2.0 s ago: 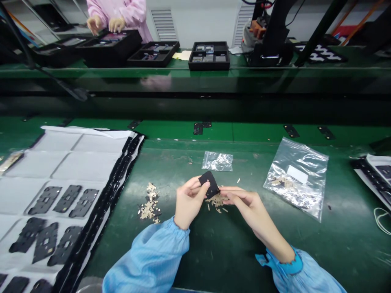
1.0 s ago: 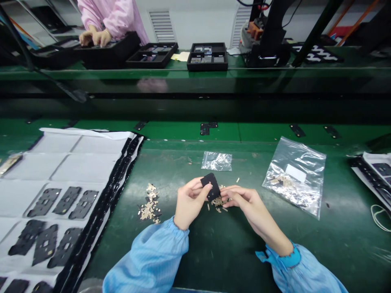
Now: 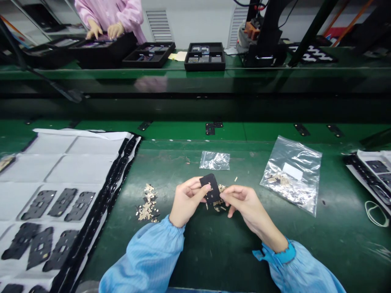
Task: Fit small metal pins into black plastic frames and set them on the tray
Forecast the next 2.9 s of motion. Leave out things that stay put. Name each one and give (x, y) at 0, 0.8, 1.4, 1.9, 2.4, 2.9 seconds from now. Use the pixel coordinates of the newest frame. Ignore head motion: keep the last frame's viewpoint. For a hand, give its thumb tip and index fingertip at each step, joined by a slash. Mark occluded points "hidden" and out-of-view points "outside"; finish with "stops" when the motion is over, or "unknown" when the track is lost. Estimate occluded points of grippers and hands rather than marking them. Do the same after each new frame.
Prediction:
black plastic frame: (210, 188) (216, 185) (215, 200) (224, 205) (231, 201) (229, 128)
left hand: (211, 186)/(210, 179) (209, 184)/(209, 181) (214, 194)/(217, 193) (217, 199)/(220, 201) (217, 201)/(224, 199) (204, 186)/(199, 164)
right hand: (221, 196)/(222, 196) (229, 187)/(218, 188) (222, 197)/(215, 201) (234, 202)/(221, 203) (228, 202)/(223, 203) (214, 145)/(210, 147)

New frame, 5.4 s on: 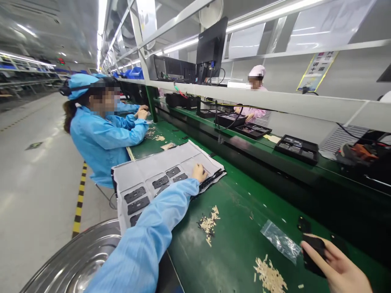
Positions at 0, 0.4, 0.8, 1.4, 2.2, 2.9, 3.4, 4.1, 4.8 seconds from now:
black plastic frame: hidden (287, 253) (280, 247) (242, 273) (206, 212) (206, 215) (205, 216) (218, 226) (299, 256)
left hand: (208, 169)/(206, 164) (256, 228)/(263, 218) (257, 231)/(251, 232) (241, 282)/outside (213, 221)/(210, 219) (216, 231)/(212, 229) (209, 223)/(210, 219) (240, 239)/(238, 242) (280, 269)/(280, 273)

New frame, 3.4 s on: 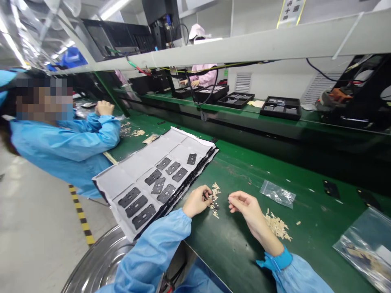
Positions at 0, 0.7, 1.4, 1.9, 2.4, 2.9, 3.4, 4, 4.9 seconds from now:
black plastic frame: (205, 196) (223, 200) (267, 208) (264, 214) (261, 210) (264, 213) (266, 216) (262, 212) (266, 221)
small gold metal pin: hidden hidden hidden hidden hidden (278, 220) (280, 218) (294, 216) (282, 218)
left hand: (213, 200)/(213, 196) (243, 206)/(241, 210) (282, 218)/(282, 222) (274, 221)/(275, 226) (271, 217)/(272, 219) (277, 222)/(277, 222) (277, 220)/(280, 222) (271, 212)/(275, 217) (277, 222)/(284, 223)
right hand: (230, 197)/(230, 199) (245, 214)/(242, 212) (290, 219)/(287, 222) (284, 223)/(278, 224) (292, 224)/(283, 220) (282, 220)/(279, 222) (283, 221)/(279, 223) (299, 217)/(297, 218) (284, 219)/(281, 222)

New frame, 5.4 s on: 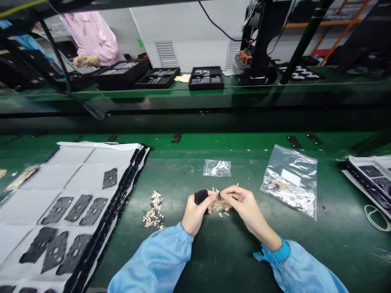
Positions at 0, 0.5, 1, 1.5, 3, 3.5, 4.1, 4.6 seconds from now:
black plastic frame: (202, 197) (198, 199) (204, 186) (207, 189) (211, 193) (212, 198) (209, 191) (211, 195)
left hand: (216, 194)/(218, 196) (204, 195)/(206, 191) (205, 187)/(202, 180) (208, 190)/(206, 183) (213, 193)/(212, 186) (212, 194)/(214, 189) (209, 191)/(206, 188) (213, 197)/(212, 191)
right hand: (222, 194)/(222, 195) (225, 194)/(225, 196) (223, 197)/(215, 197) (224, 195)/(218, 205) (219, 199)/(220, 202) (220, 208)/(217, 204) (220, 196)/(218, 198) (222, 197)/(221, 196)

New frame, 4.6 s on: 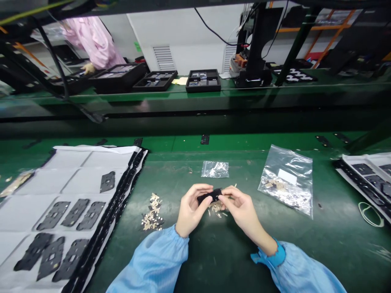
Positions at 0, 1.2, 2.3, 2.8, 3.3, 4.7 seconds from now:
black plastic frame: (210, 196) (219, 204) (262, 142) stops
black plastic frame: hidden hidden hidden (119, 139) (166, 149) (151, 207)
left hand: (211, 198)/(210, 192) (214, 206)/(222, 198) (146, 137)/(137, 136) (122, 129)/(120, 128) (168, 147)/(171, 144) (159, 210)/(157, 205)
right hand: (220, 197)/(219, 197) (220, 201)/(213, 205) (255, 180)/(250, 174) unknown

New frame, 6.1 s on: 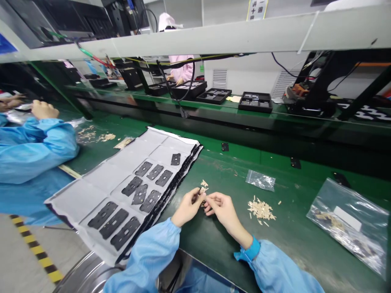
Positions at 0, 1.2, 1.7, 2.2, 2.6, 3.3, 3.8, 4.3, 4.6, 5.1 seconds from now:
black plastic frame: (195, 198) (194, 198) (197, 199) (225, 202) (251, 198) (251, 204) (248, 198) (250, 201) stops
left hand: (207, 194)/(206, 199) (204, 198)/(204, 201) (201, 200)/(202, 197) (239, 204)/(237, 207) (262, 202)/(260, 205) (261, 207)/(259, 211) (262, 202)/(259, 203) (265, 204)/(263, 205) (263, 204)/(263, 205) (258, 202)/(258, 205)
right hand: (205, 197)/(205, 201) (206, 197)/(206, 201) (216, 195)/(215, 196) (239, 204)/(240, 206) (270, 203)/(268, 205) (268, 206)/(264, 209) (275, 207)/(265, 202) (268, 204)/(266, 205) stops

